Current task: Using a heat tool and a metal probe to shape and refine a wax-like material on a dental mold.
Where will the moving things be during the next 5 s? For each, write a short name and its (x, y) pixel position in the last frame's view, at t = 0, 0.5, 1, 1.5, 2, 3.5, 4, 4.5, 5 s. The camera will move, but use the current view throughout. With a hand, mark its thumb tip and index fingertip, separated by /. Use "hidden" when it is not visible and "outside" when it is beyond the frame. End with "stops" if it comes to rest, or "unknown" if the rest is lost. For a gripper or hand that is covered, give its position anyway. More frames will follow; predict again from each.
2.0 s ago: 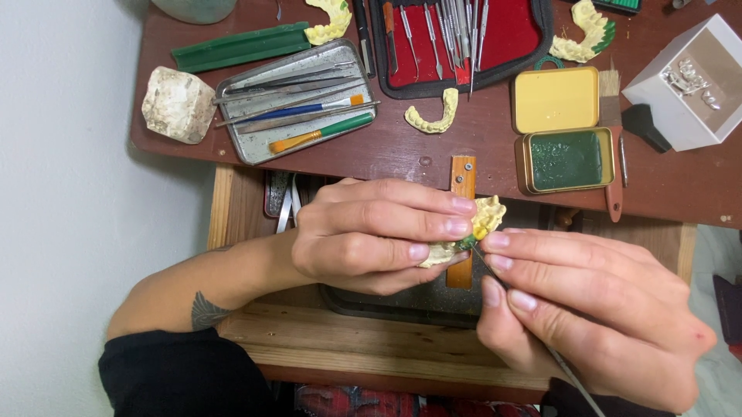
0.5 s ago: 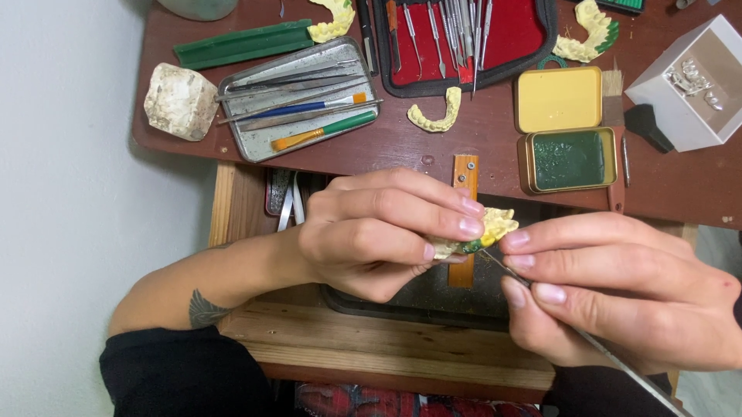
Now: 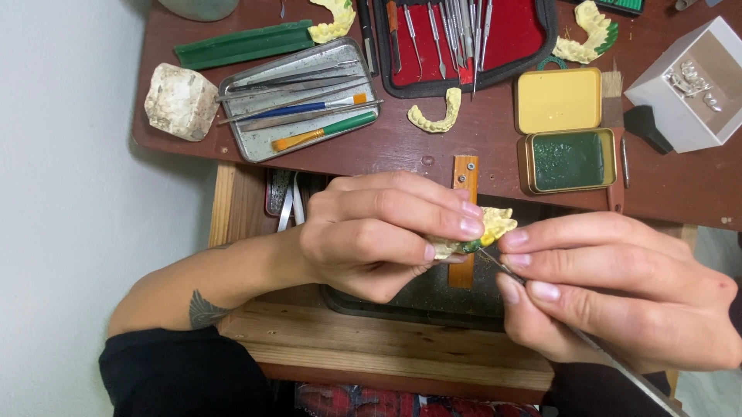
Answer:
long metal wax carving probe: (577, 329) (577, 328) (573, 328) (571, 328) (568, 328) (555, 328) stops
left hand: (455, 248)/(436, 254) (451, 247)/(436, 254) (444, 247)/(431, 254) (443, 252)/(423, 255) (440, 253)/(422, 257) (426, 253)/(422, 258) (423, 255)/(421, 260) (429, 256)/(419, 260) (431, 256)/(421, 260)
right hand: (499, 287)/(528, 287) (499, 282)/(527, 284) (496, 280)/(526, 286) (497, 276)/(524, 288) (489, 277)/(526, 294) stops

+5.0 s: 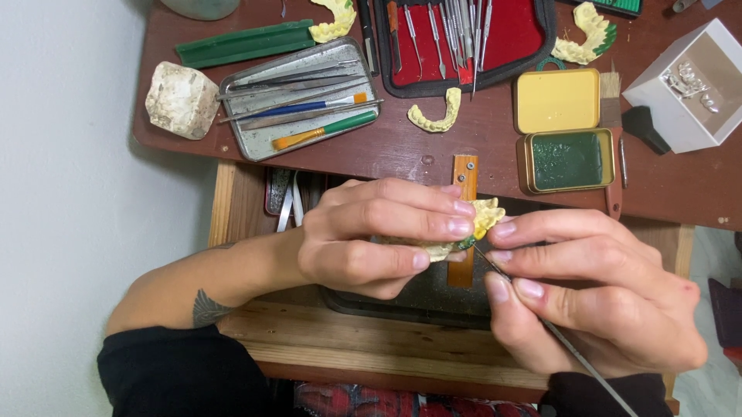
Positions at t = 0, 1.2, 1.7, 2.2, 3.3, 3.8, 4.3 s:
long metal wax carving probe: (553, 329) (587, 339) (604, 335) (602, 329) (586, 336) stops
left hand: (431, 253)/(422, 257) (463, 276)/(438, 253) (465, 274)/(441, 244) (463, 266)/(435, 242) (462, 267)/(435, 243) (463, 274)/(440, 248) (462, 267)/(439, 240)
right hand: (488, 275)/(522, 290) (516, 297)/(527, 296) (550, 303)/(540, 284) (508, 282)/(539, 288) (499, 289)/(525, 291) (506, 295)/(523, 296) (508, 281)/(524, 289)

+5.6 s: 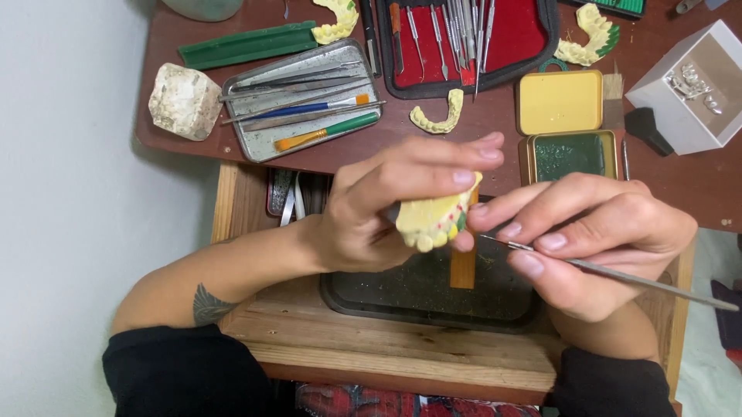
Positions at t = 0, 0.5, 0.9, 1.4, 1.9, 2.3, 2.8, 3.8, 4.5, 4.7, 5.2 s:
yellow dental mold with one green wax tooth: (435, 215) (437, 239) (440, 246) (438, 246) (439, 246) (440, 249) (439, 251) stops
long metal wax carving probe: (605, 272) (569, 334) (560, 334) (557, 332) (553, 334) (549, 337) (549, 340) (566, 343) (576, 342) (578, 341) (568, 346)
left hand: (468, 243)/(466, 183) (433, 213)/(437, 220) (437, 214)/(460, 194) (439, 215)/(458, 194) (439, 211)/(460, 198) (437, 214)/(461, 202) (435, 219)/(460, 207) (438, 226)/(425, 242) (438, 231)/(453, 216) (440, 231)/(453, 216) (444, 233)/(455, 218)
right hand: (514, 257)/(553, 250) (491, 291)/(524, 291) (479, 286)/(507, 289) (476, 284)/(508, 288) (481, 284)/(509, 296) (478, 288)/(509, 297) (480, 292)/(509, 302) (487, 308)/(512, 303) (482, 299)/(512, 299) (481, 299)/(513, 299) (490, 301)/(510, 307)

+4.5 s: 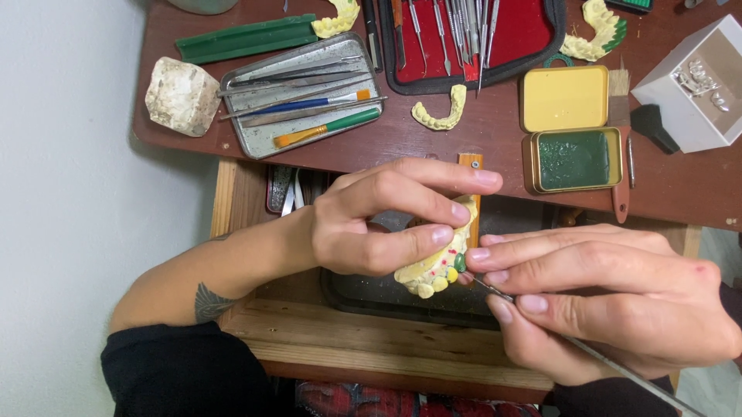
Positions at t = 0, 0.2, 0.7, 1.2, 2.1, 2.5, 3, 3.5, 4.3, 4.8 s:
long metal wax carving probe: (583, 346) (585, 346) (574, 350) (580, 346) (584, 341) (590, 341) (599, 339) stops
left hand: (441, 231)/(457, 216) (444, 231)/(457, 216) (448, 234)/(460, 218) (440, 237)/(454, 221) (442, 225)/(426, 237) (443, 225)/(433, 235) (448, 226)/(444, 229) (456, 235)/(455, 239) (457, 242)/(459, 236) (455, 246)/(458, 236)
right hand: (486, 301)/(517, 302) (485, 302)/(519, 302) (494, 303)/(514, 310) (486, 298)/(520, 304) (478, 287)/(518, 298) (481, 285)/(524, 300) (484, 286)/(527, 298) (497, 291)/(538, 294) (492, 285)/(525, 293) (483, 286)/(519, 293)

